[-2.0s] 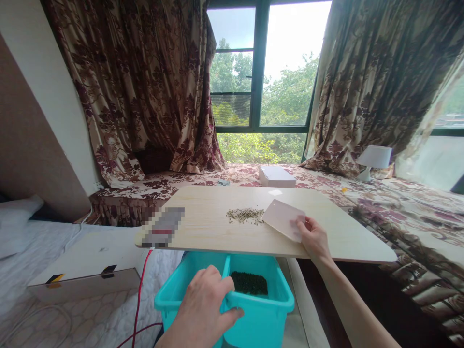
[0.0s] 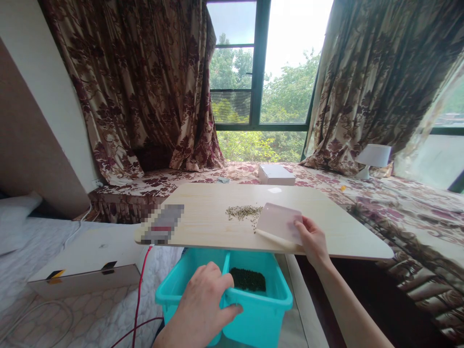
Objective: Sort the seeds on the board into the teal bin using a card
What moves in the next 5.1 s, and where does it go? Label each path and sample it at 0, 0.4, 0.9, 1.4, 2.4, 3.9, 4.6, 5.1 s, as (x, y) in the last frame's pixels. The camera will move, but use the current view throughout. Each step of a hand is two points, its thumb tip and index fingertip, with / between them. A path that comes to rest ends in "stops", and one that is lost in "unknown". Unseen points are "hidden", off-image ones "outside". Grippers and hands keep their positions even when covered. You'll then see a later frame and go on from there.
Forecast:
translucent white card: (279, 223) (281, 224) (277, 223) (275, 226) (281, 218) (266, 222) (289, 221) (279, 219)
left hand: (235, 305)/(229, 298) (234, 303)/(228, 296) (235, 306)/(228, 298) (234, 305)/(228, 295) (232, 302)/(225, 292) (227, 297)/(222, 290) (238, 309)/(232, 299) (240, 311)/(232, 298)
right hand: (294, 220)/(292, 215) (296, 220)/(293, 215) (293, 219)/(291, 215) (290, 220)/(287, 217) (294, 216)/(292, 213) (280, 218)/(279, 215) (302, 218)/(300, 215) (291, 215)/(290, 212)

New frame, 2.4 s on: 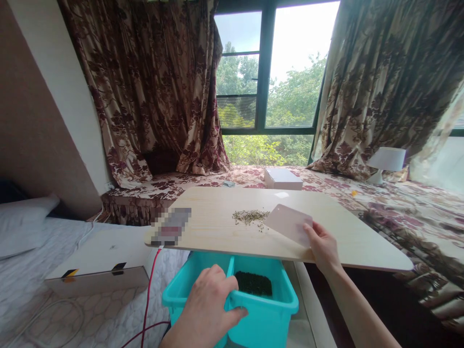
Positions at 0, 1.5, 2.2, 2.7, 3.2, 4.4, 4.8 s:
translucent white card: (289, 224) (274, 228) (297, 228) (287, 225) (289, 228) (278, 225) (281, 228)
left hand: (240, 310)/(233, 300) (235, 305)/(230, 297) (247, 318)/(240, 306) (249, 320)/(240, 306) (248, 320)/(239, 305) (247, 319)/(239, 306) (245, 317)/(237, 305)
right hand: (303, 223)/(301, 219) (288, 224)/(287, 221) (311, 225)/(309, 221) (300, 222)/(299, 218) (303, 224)/(300, 219) (291, 221)/(289, 218) (295, 225)/(293, 221)

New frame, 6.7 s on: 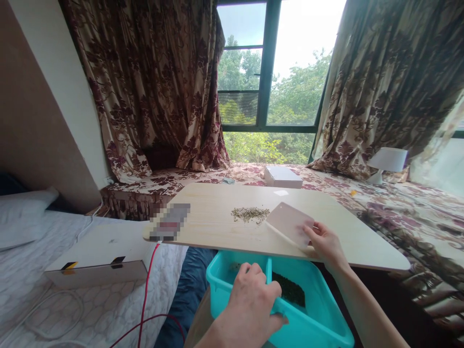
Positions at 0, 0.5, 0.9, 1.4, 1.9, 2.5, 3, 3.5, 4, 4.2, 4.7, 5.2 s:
teal two-compartment bin: (274, 300) (274, 300) (274, 300) (271, 299) (239, 296) (230, 293) (231, 295) (231, 294) (228, 291) (228, 291) (228, 290) (224, 290)
translucent white card: (291, 224) (278, 234) (273, 241) (262, 241) (287, 216) (280, 220) (279, 221) (280, 223) (279, 226) (279, 224) (272, 226) (260, 236)
left hand: (286, 324)/(273, 302) (287, 324)/(274, 303) (287, 324)/(274, 302) (283, 324)/(270, 302) (249, 317)/(241, 301) (239, 307)/(234, 296) (239, 308)/(235, 296) (239, 309)/(235, 299) (238, 299)/(233, 292) (238, 299)/(233, 291) (237, 299)/(233, 290) (233, 297)/(229, 290)
right hand: (301, 225)/(302, 222) (290, 231)/(290, 229) (287, 235)/(285, 235) (276, 235)/(275, 233) (299, 215)/(297, 212) (293, 216)/(291, 213) (294, 218)/(291, 214) (294, 220)/(292, 216) (295, 222)/(291, 217) (294, 221)/(290, 217) (287, 222)/(283, 219) (275, 230)/(271, 226)

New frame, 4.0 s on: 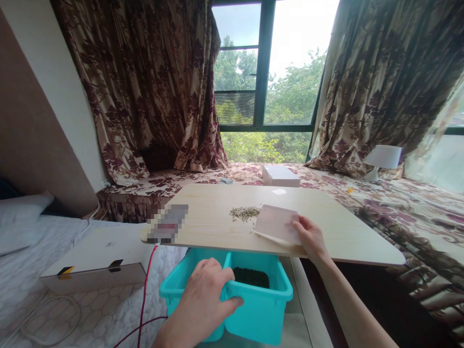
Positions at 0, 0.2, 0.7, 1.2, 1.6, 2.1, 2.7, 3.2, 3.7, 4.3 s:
teal two-compartment bin: (226, 290) (227, 290) (226, 289) (222, 289) (223, 290) (224, 289) (223, 290) (220, 289) (211, 288) (239, 296)
translucent white card: (277, 224) (277, 222) (270, 224) (258, 235) (279, 220) (275, 220) (272, 221) (265, 221) (256, 227) (276, 223)
left hand: (236, 298)/(231, 291) (237, 298)/(231, 290) (236, 297)/(231, 289) (231, 296)/(227, 289) (233, 299)/(227, 292) (233, 299)/(227, 291) (234, 299)/(227, 291) (231, 296)/(225, 290) (222, 289)/(215, 286) (251, 318)/(242, 299)
right hand: (292, 220)/(289, 216) (291, 219)/(288, 215) (284, 220)/(281, 217) (272, 228)/(268, 225) (294, 218)/(291, 215) (287, 217)/(285, 213) (285, 217)/(282, 214) (278, 217)/(276, 213) (270, 223)/(267, 221) (290, 221)/(288, 218)

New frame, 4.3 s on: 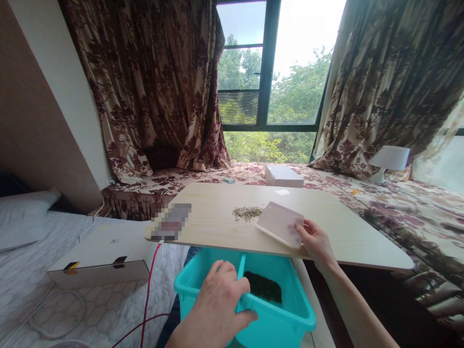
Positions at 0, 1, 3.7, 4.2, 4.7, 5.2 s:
teal two-compartment bin: (244, 297) (254, 298) hidden hidden (254, 288) (256, 289)
translucent white card: (281, 224) (277, 223) (285, 210) (290, 212) (290, 215) (299, 218)
left hand: (255, 319)/(246, 300) (268, 323)/(258, 303) unknown
right hand: (295, 222)/(293, 219) (292, 218)/(290, 214) (295, 212)/(293, 211) (301, 214)/(298, 212) (302, 215)/(299, 213) (311, 218)/(309, 216)

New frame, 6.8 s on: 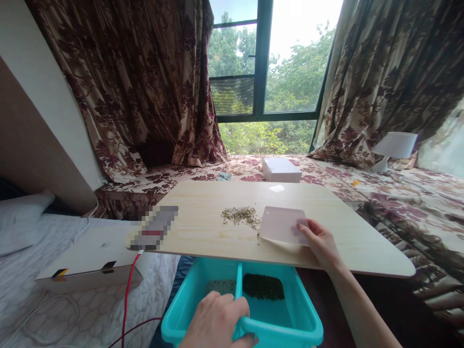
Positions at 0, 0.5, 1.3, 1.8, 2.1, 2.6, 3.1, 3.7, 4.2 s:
teal two-compartment bin: (240, 304) (238, 303) (237, 304) (237, 303) (236, 303) (235, 303) (226, 301) (239, 304) (237, 304)
translucent white card: (283, 226) (278, 233) (282, 224) (281, 223) (279, 229) (274, 231) (261, 226) (283, 220) (285, 223)
left hand: (246, 338)/(243, 322) (245, 337)/(244, 323) (243, 337)/(242, 322) (242, 335)/(240, 322) (242, 332)/(240, 321) (242, 332)/(240, 320) (232, 325)/(230, 316) (242, 347)/(240, 329) (241, 345)/(239, 327)
right hand: (298, 223)/(295, 221) (290, 228)/(288, 228) (297, 222)/(295, 221) (296, 221)/(293, 221) (292, 225)/(289, 226) (289, 227)/(285, 227) (274, 224)/(272, 225) (297, 219)/(295, 217) (299, 221)/(296, 219)

